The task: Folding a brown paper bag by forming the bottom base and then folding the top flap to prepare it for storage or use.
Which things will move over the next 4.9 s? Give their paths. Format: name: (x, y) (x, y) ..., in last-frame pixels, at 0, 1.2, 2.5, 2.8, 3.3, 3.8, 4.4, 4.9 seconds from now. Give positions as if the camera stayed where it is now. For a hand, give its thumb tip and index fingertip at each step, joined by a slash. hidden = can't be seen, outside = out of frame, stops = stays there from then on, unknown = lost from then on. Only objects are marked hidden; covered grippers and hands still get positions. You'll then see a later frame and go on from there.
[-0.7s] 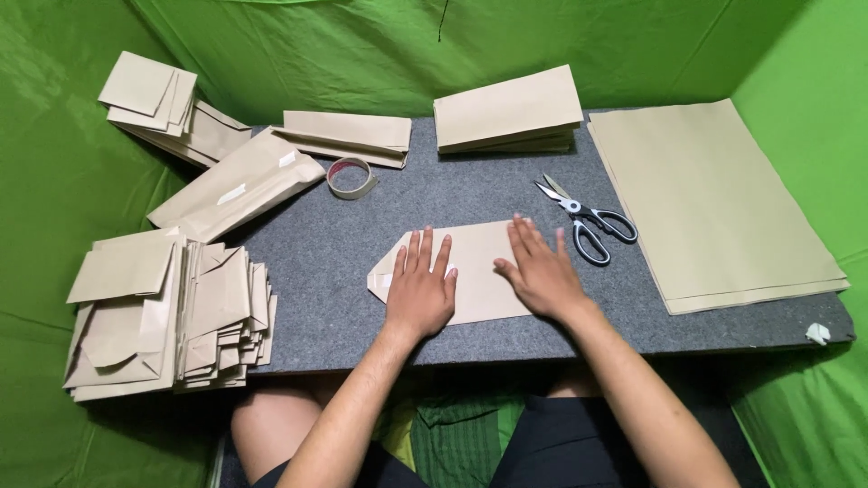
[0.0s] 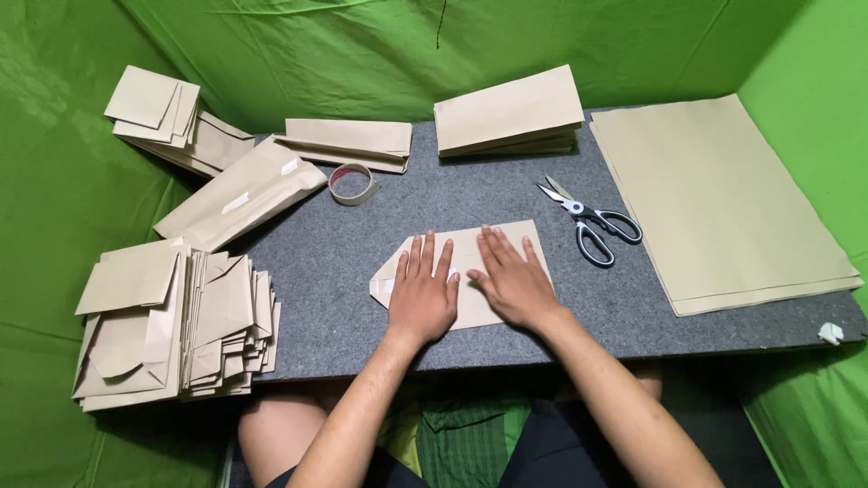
right hand: (465, 270)/(477, 240) (484, 268)/(503, 232) (446, 277)/(464, 243) (447, 279)/(457, 244) (485, 270)/(501, 233) (426, 281)/(439, 243) (490, 269)/(500, 235) (458, 274)/(453, 244)

